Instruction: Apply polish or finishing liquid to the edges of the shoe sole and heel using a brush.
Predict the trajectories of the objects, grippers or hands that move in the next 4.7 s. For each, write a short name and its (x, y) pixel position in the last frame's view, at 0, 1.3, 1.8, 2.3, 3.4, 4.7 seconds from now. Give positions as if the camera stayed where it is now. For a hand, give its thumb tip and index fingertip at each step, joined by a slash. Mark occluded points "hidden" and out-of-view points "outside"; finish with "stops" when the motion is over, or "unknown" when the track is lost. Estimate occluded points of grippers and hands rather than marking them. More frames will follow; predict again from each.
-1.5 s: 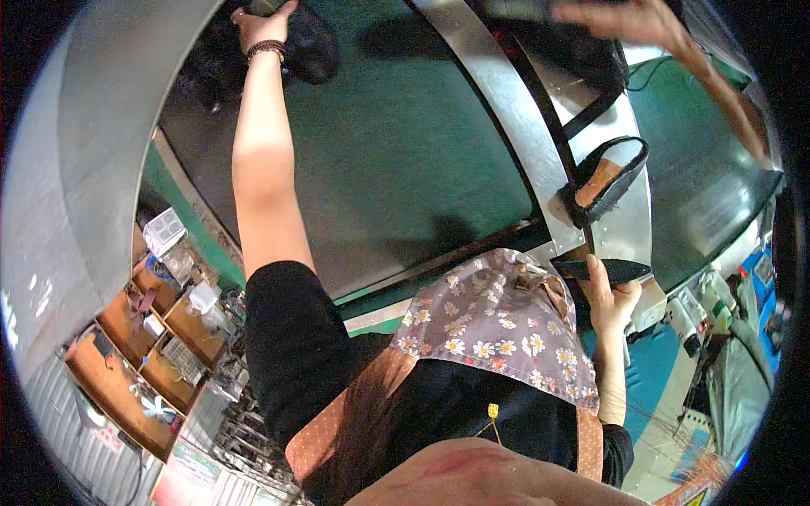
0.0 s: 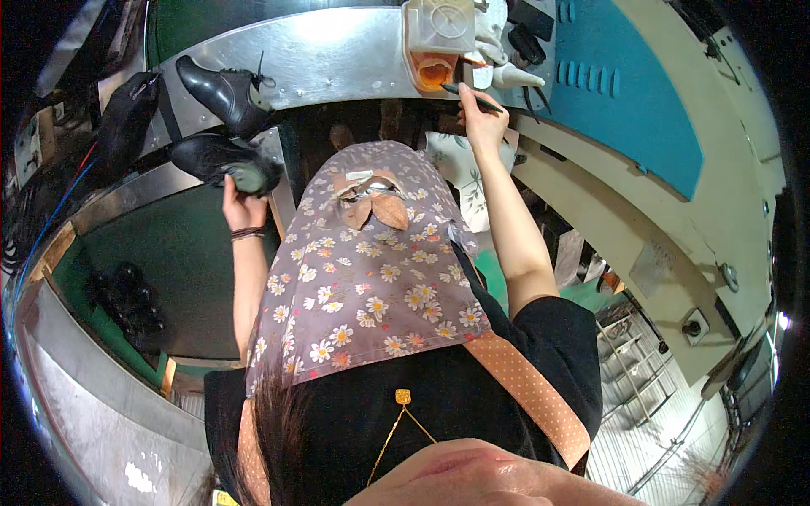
teal-handled brush: (473, 100) (463, 125) (496, 173) (506, 178) (531, 180) (534, 175)
black leather shoe: (225, 162) (310, 148) (328, 172) (331, 178) (346, 193) (327, 196)
left hand: (227, 177)/(240, 165) (328, 188)/(299, 97) (337, 216)/(328, 103) (339, 221)/(334, 110) (355, 247)/(359, 123) (353, 239)/(341, 117)
right hand: (462, 87)/(460, 91) (483, 105)/(450, 122) (513, 162)/(474, 160) (487, 170)/(484, 159) (488, 200)/(495, 175) (509, 164)/(510, 164)

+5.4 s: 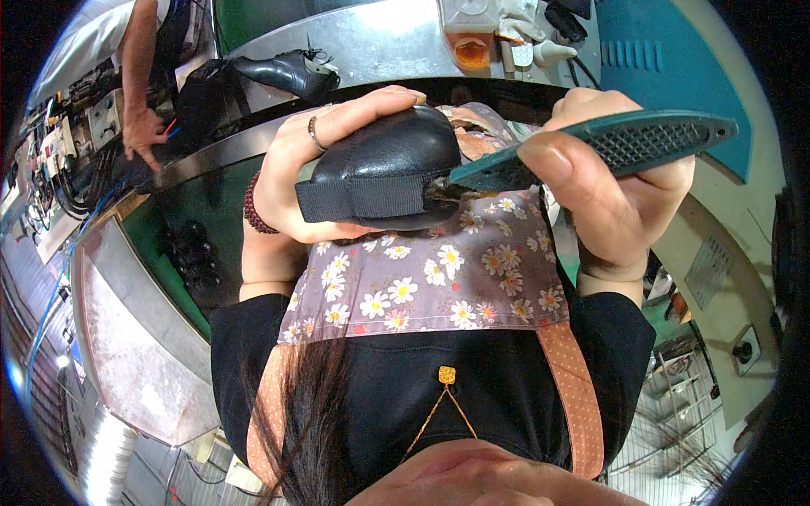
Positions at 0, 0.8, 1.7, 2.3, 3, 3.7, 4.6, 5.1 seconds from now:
teal-handled brush: (582, 149) (582, 133) (520, 248) (497, 170) (402, 56) (404, 86) (578, 101) (543, 81)
black leather shoe: (382, 170) (363, 160) (336, 145) (277, 207) (234, 267) (229, 283) (218, 286) (218, 286)
black leather shoe: hidden (251, 84) (251, 84) (251, 84) (251, 84) (251, 84) (257, 90) (278, 114)
left hand: (390, 225)/(402, 89) (384, 208)/(383, 85) (379, 197)/(359, 71) (351, 233)/(313, 114) (251, 244)/(239, 242) (247, 252)/(222, 274) (272, 97)/(294, 95) (293, 147)/(309, 111)
right hand: (524, 176)/(534, 150) (545, 126)/(550, 121) (472, 268)/(517, 207) (440, 203)/(461, 133) (387, 84)/(394, 69) (392, 115)/(395, 98) (568, 87)/(565, 96) (522, 70)/(533, 79)

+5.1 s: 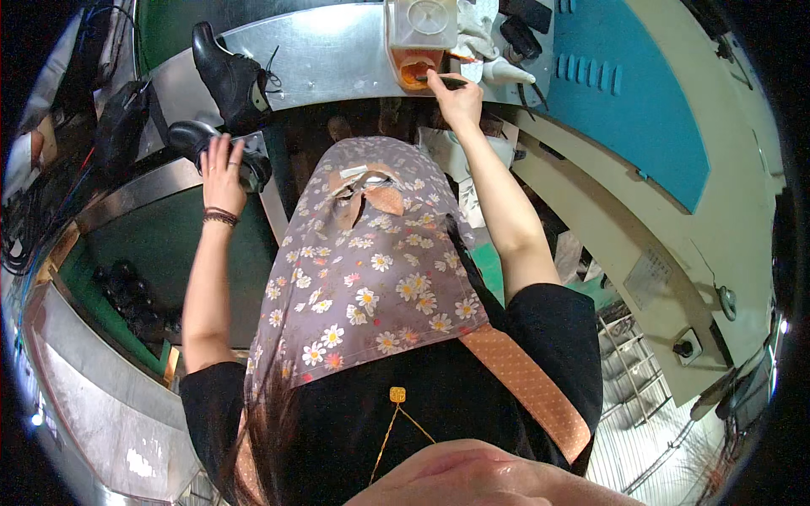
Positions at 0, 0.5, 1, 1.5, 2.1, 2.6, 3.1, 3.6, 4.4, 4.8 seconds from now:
teal-handled brush: (449, 80) (447, 87) (460, 108) (458, 206) (480, 207) (498, 247) (492, 257) (495, 251) (504, 240) (498, 244)
black leather shoe: (218, 152) (211, 158) (227, 221) (197, 432) (245, 356) (290, 315) (299, 317) (304, 306) (310, 300) (304, 287)
left hand: (229, 175)/(240, 140) (226, 181)/(250, 150) (289, 191)/(265, 118) (292, 225)/(279, 128) (294, 242)/(289, 138) (300, 279)/(301, 149) (301, 260)/(309, 150) (305, 266)/(313, 151) (307, 279)/(311, 160) (291, 284)/(292, 159)
right hand: (429, 73)/(440, 78) (432, 81)/(442, 91) (462, 89)/(443, 107) (485, 205)/(440, 188) (458, 208)/(460, 183) (459, 262)/(477, 218) (435, 269)/(455, 233) (434, 275)/(455, 227) (474, 235)/(478, 215) (453, 249)/(462, 217)

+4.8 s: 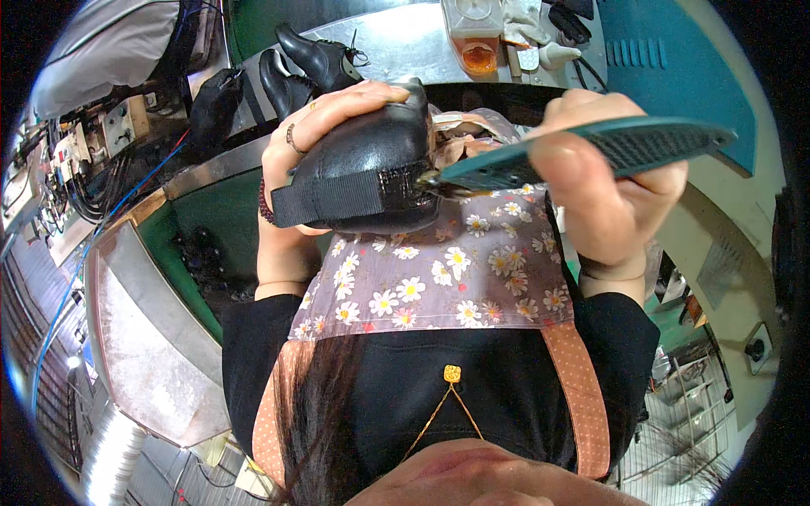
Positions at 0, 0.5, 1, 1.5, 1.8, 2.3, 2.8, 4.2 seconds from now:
teal-handled brush: (580, 152) (578, 140) (580, 162) (589, 138) (569, 123) (443, 109) (385, 62) (234, 147)
black leather shoe: (364, 167) (366, 166) (387, 176) (378, 173) (334, 163) (305, 191) (264, 250) (262, 274)
left hand: (362, 203)/(379, 96) (366, 205)/(379, 95) (394, 205)/(405, 106) (383, 190)/(393, 101) (325, 186)/(348, 87) (293, 238)/(317, 119) (277, 267)/(245, 211) (274, 280)/(238, 246)
right hand: (530, 149)/(540, 127) (529, 136)/(540, 137) (513, 206)/(533, 162) (543, 138)/(548, 120) (518, 110)/(532, 106) (407, 136)/(407, 115) (367, 62)/(385, 70) (234, 168)/(220, 119)

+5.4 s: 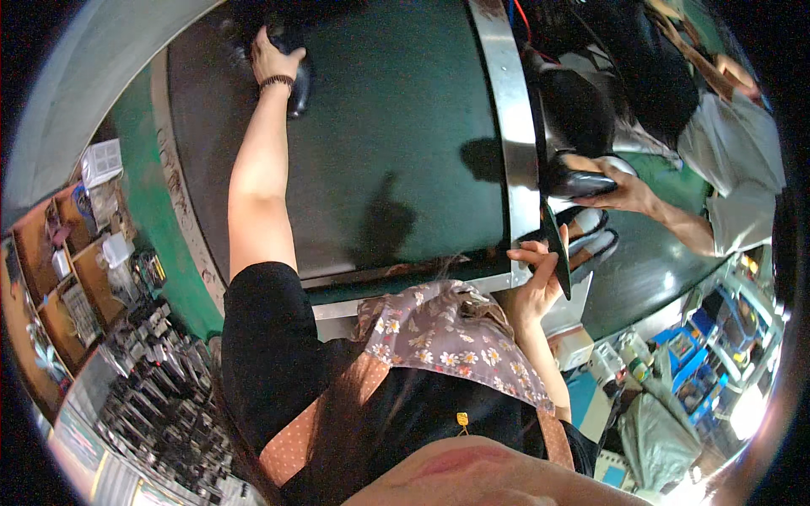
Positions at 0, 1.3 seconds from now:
teal-handled brush: (556, 247) (544, 369)
left hand: (300, 52)/(262, 32) (519, 136)/(520, 84)
right hand: (555, 253)/(564, 228) (552, 365)/(545, 361)

